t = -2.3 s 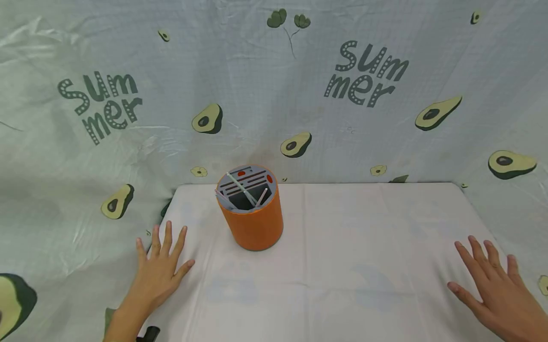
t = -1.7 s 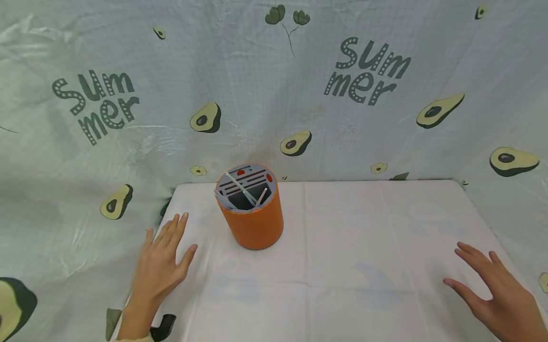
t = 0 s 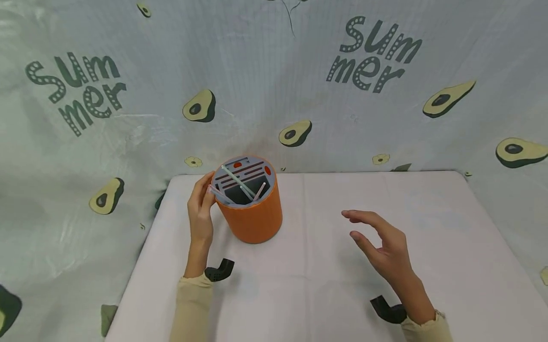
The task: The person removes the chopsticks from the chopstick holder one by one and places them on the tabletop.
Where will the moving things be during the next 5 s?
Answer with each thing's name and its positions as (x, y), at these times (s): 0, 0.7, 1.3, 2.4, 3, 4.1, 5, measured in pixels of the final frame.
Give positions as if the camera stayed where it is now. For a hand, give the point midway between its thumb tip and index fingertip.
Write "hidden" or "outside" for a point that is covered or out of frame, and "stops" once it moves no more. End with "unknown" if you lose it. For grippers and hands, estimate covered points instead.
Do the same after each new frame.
pink chopstick: (259, 192) (259, 192) (259, 192) (259, 191) (261, 189) (297, 167) (336, 198)
right hand: (345, 224) (299, 205) (271, 193) (253, 197) (256, 188) (307, 150) (332, 168)

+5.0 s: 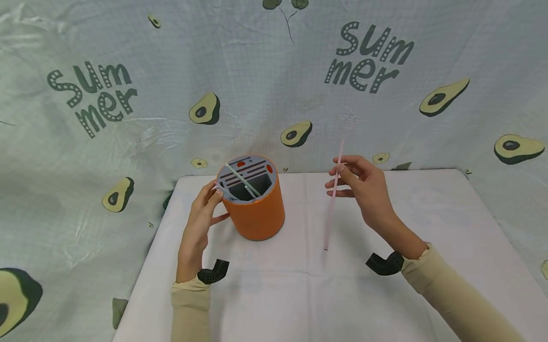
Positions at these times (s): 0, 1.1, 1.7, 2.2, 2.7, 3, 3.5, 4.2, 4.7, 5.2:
pink chopstick: (334, 193) (314, 241) stops
right hand: (330, 165) (309, 213) (307, 218) (307, 218) (305, 206) (302, 203) (292, 196) (263, 195) (248, 200) (248, 200)

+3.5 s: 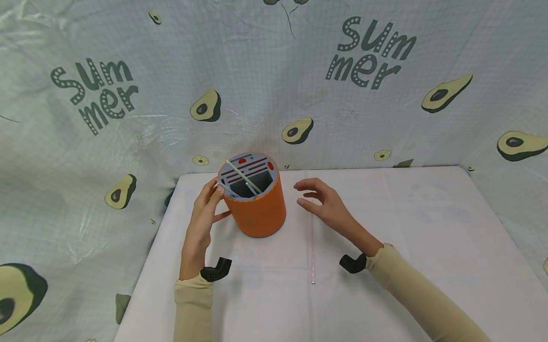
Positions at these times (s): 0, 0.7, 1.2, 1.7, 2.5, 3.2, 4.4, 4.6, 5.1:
blue chopstick: (252, 189) (252, 189) (252, 189) (252, 189) (252, 189) (266, 174) (317, 150) (326, 153) (327, 188)
right hand: (293, 194) (264, 192) (249, 197) (249, 197) (249, 193) (261, 175) (323, 136) (333, 136) (330, 160)

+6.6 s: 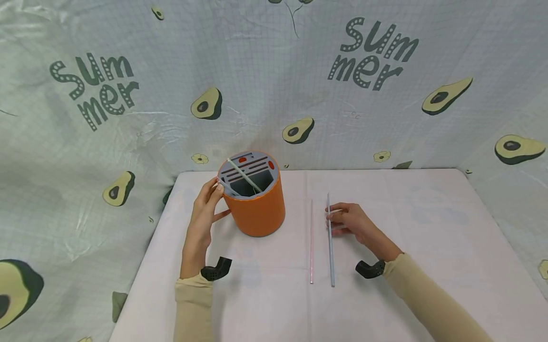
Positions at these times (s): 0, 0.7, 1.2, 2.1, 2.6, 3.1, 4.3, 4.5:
blue chopstick: (330, 239) (331, 244) (331, 245) (336, 254) stops
right hand: (324, 214) (324, 218) (323, 219) (324, 205) (313, 189) (291, 180) (241, 176) (241, 177)

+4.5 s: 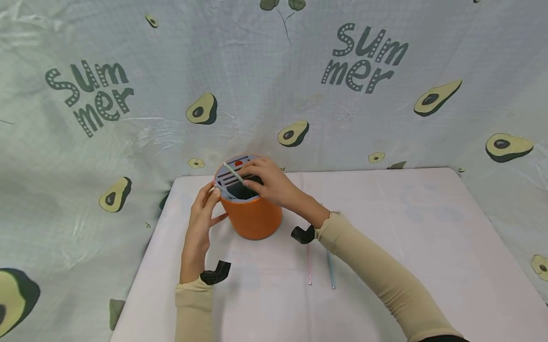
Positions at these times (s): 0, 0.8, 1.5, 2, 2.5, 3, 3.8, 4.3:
pale green chopstick: (238, 177) (243, 176) (255, 170) (266, 160) (285, 148) (308, 153) (330, 196) (339, 227)
right hand: (237, 181) (239, 184) (248, 168) (259, 153) (281, 136) (305, 133) (325, 174) (332, 200)

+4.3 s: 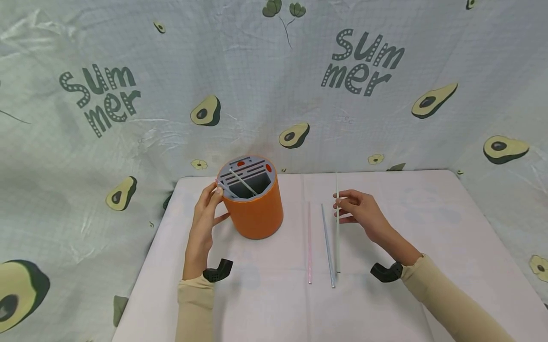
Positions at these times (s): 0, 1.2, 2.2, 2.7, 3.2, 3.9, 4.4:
pale green chopstick: (337, 223) (346, 246) (346, 247) (347, 253) stops
right hand: (332, 199) (339, 222) (341, 220) (326, 204) (306, 194) (266, 178) (249, 183)

